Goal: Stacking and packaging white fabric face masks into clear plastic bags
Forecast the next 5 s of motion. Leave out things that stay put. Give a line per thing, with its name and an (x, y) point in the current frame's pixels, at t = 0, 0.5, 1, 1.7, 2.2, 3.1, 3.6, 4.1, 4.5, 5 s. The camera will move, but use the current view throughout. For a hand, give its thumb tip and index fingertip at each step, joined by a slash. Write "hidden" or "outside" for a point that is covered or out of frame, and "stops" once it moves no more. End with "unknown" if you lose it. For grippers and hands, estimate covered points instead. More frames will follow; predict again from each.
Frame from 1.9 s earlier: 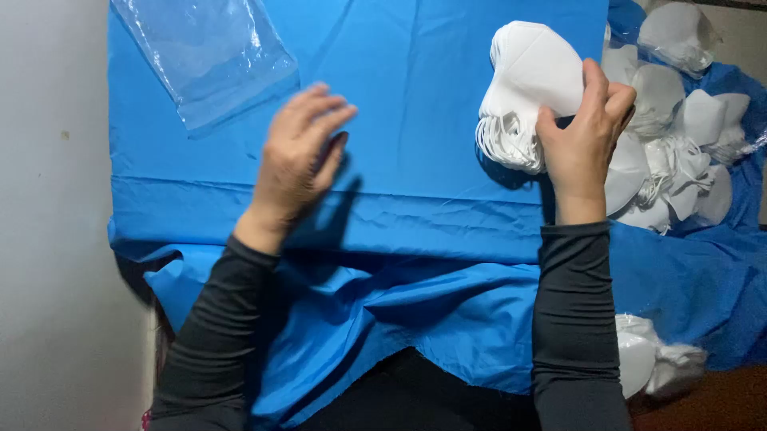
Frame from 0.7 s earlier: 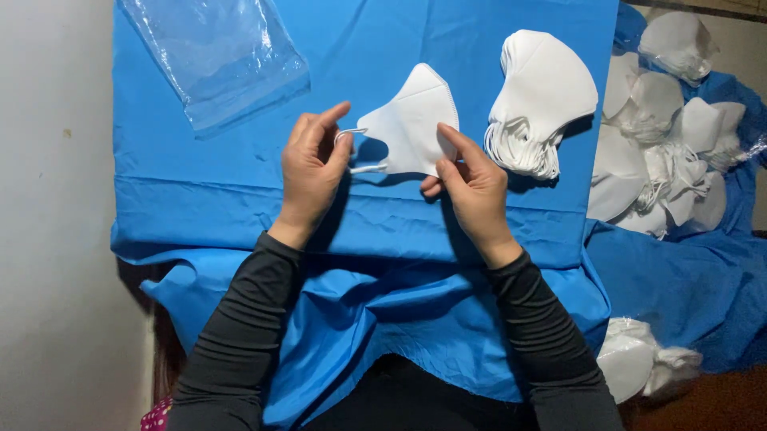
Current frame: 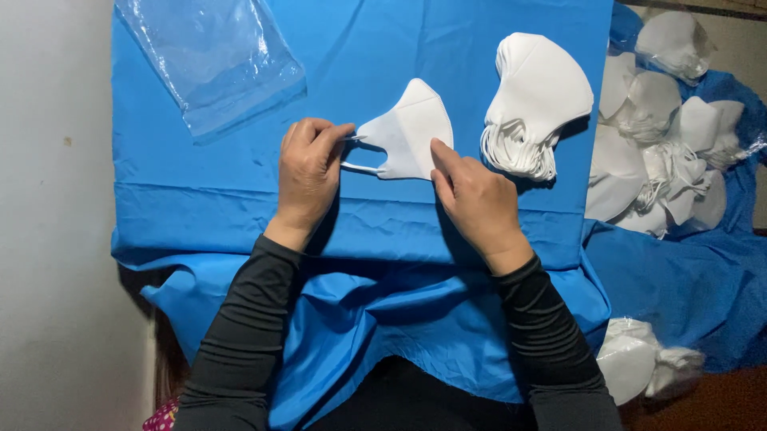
white fabric face mask: (543, 85) (543, 85) (538, 82) (549, 87) (421, 124) (412, 134) (412, 134) (412, 134) (412, 134) hidden
white fabric face mask: hidden hidden hidden hidden (541, 81) (541, 81) (541, 81) (539, 80) (544, 86) (436, 126)
left hand: (340, 136)/(351, 128) (353, 149)/(355, 129) (350, 144)/(353, 127) (356, 143)/(352, 117) (356, 146)/(340, 100) (353, 142)/(348, 119) (347, 143)/(345, 120) (344, 142)/(344, 118) (349, 141)/(346, 119) (386, 197)/(350, 102)
right hand: (435, 173)/(434, 144) (592, 96)/(597, 77) (558, 99)/(585, 65) (593, 104)/(605, 110) (453, 151)/(470, 115) (477, 142)/(471, 126) (558, 112)/(597, 63) (559, 111)/(587, 70) (592, 96)/(587, 96) (472, 150)/(478, 133)

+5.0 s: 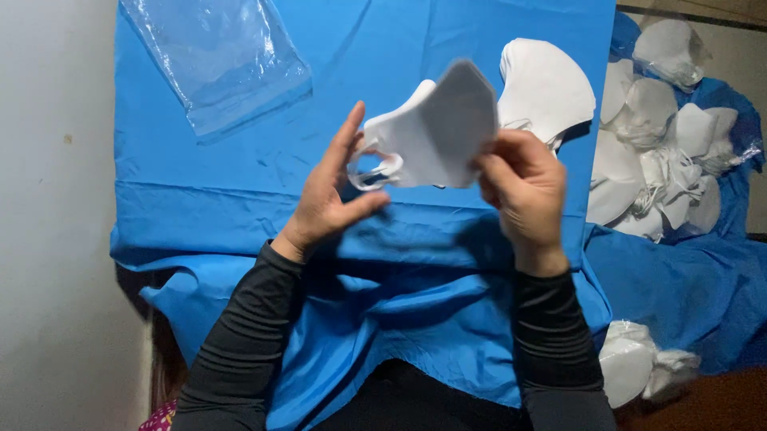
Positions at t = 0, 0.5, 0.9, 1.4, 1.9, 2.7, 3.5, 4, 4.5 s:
white fabric face mask: (443, 129) (420, 131) (413, 136) (414, 136) (418, 138) (418, 138) (418, 138) (418, 138) hidden
white fabric face mask: (546, 86) (546, 86) (546, 86) (546, 86) (546, 86) (545, 88) (544, 88) (552, 100) (434, 129)
left hand: (392, 200)/(357, 105) (353, 150)/(351, 117) (353, 155)/(353, 122) (365, 150)/(353, 129) (367, 151)/(354, 128) (368, 151)/(354, 126) (368, 151)/(354, 126) (372, 157)/(355, 112) (358, 146)/(351, 109)
right hand: (478, 154)/(483, 137) (456, 154)/(465, 111) (446, 158)/(444, 124) (445, 156)/(445, 135) (563, 104)/(594, 68) (548, 112)/(594, 65) (550, 111)/(586, 75) (597, 121)/(604, 116) (468, 142)/(488, 104)

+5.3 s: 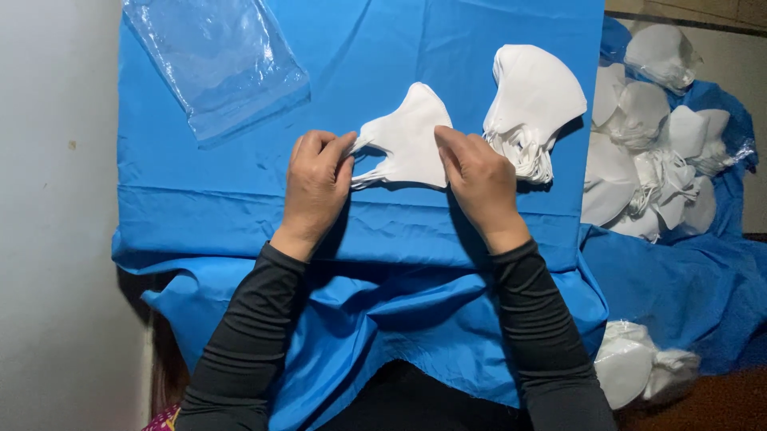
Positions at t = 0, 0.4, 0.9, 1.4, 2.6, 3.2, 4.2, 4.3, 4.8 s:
white fabric face mask: (536, 93) (536, 93) (536, 93) (534, 88) (463, 131) (418, 133) (416, 139) stops
left hand: (350, 159)/(352, 136) (355, 148)/(347, 125) (354, 147)/(348, 125) (354, 148)/(348, 125) (384, 203)/(362, 110) (350, 148)/(351, 118) (358, 149)/(350, 129) stops
right hand: (442, 151)/(436, 131) (567, 106)/(591, 69) (541, 109)/(574, 66) (541, 109)/(577, 66) (509, 154)/(507, 135) (450, 148)/(459, 108) (569, 102)/(580, 79) (568, 108)/(597, 73) (556, 109)/(581, 77)

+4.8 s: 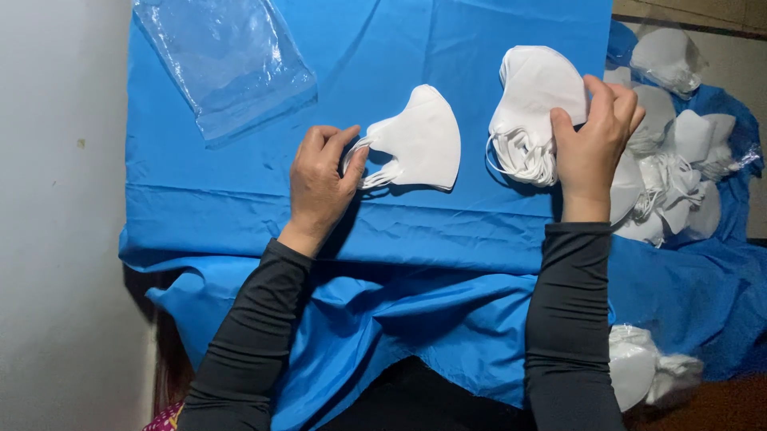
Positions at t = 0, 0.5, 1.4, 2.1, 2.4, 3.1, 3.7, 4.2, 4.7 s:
white fabric face mask: (541, 92) (539, 92) (534, 101) (421, 135) stops
white fabric face mask: hidden hidden hidden (541, 96) (541, 96) (541, 96) (538, 92) (538, 91) (531, 111)
left hand: (363, 148)/(355, 128) (363, 147)/(354, 127) (370, 152)/(362, 122) (361, 147)/(356, 116) (361, 151)/(360, 129) (362, 152)/(357, 128) (361, 150)/(358, 129) (360, 148)/(358, 126) (369, 157)/(361, 113)
right hand: (561, 112)/(587, 80) (567, 107)/(584, 71) (584, 124)/(588, 121) (454, 157)/(454, 137) (444, 157)/(436, 148) (574, 112)/(594, 77) (557, 106)/(583, 76) (573, 101)/(583, 79) (588, 123)/(586, 121)

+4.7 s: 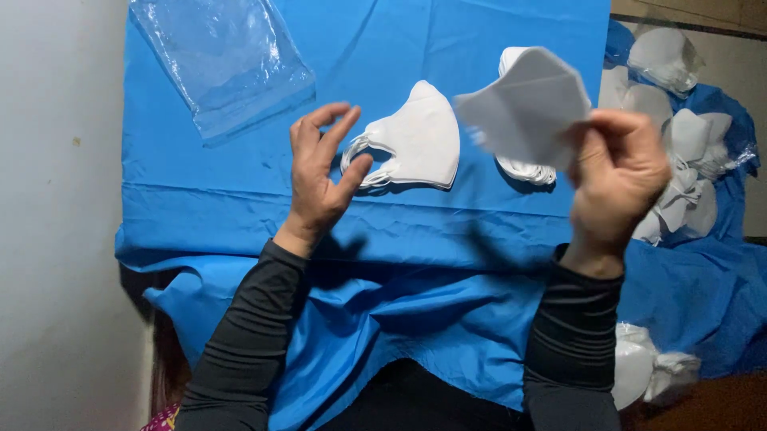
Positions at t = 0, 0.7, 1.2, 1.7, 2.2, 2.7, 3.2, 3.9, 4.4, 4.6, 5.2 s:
white fabric face mask: (530, 110) (415, 134) (414, 137) (420, 137) (420, 137) (420, 137) (420, 137) hidden hidden hidden hidden
white fabric face mask: hidden (538, 95) (538, 95) (538, 95) (535, 91) (536, 89) (545, 98) (414, 136) stops
left hand: (367, 156)/(359, 112) (356, 150)/(358, 123) (354, 156)/(361, 136) (359, 150)/(353, 127) (360, 151)/(354, 127) (361, 149)/(355, 125) (371, 156)/(362, 117) (357, 149)/(361, 123) (362, 156)/(361, 132) (368, 151)/(357, 124) (364, 150)/(357, 127)
right hand: (587, 122)/(585, 120) (454, 149)/(457, 117) (448, 150)/(439, 134) (563, 108)/(588, 73) (548, 104)/(576, 71) (549, 105)/(578, 69) (596, 118)/(594, 107) (453, 149)/(454, 115) (451, 153)/(439, 132) (510, 124)/(508, 104) (554, 111)/(584, 76)

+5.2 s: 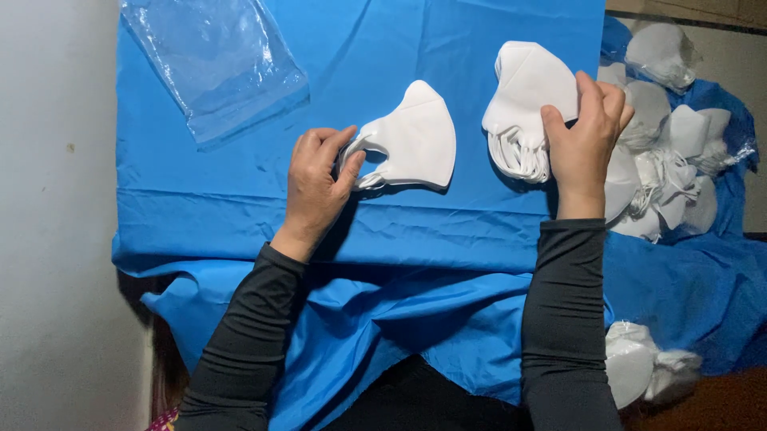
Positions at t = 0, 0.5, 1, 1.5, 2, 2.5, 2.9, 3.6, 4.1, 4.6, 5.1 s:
white fabric face mask: (532, 89) (537, 87) (430, 121) (412, 137) stops
left hand: (360, 152)/(353, 128) (355, 147)/(349, 124) (369, 167)/(337, 104) (350, 152)/(351, 120) (353, 158)/(357, 135) (355, 151)/(348, 125) (354, 151)/(350, 126) (355, 152)/(350, 127) (356, 152)/(350, 127) (356, 152)/(350, 126) (365, 159)/(357, 119)
right hand: (551, 109)/(581, 74) (584, 101)/(583, 100) (465, 152)/(487, 102) (448, 157)/(453, 118) (446, 157)/(440, 130) (553, 112)/(587, 75) (546, 114)/(577, 76) (555, 115)/(571, 66) (552, 116)/(568, 71) (551, 117)/(573, 66) (581, 114)/(580, 102)

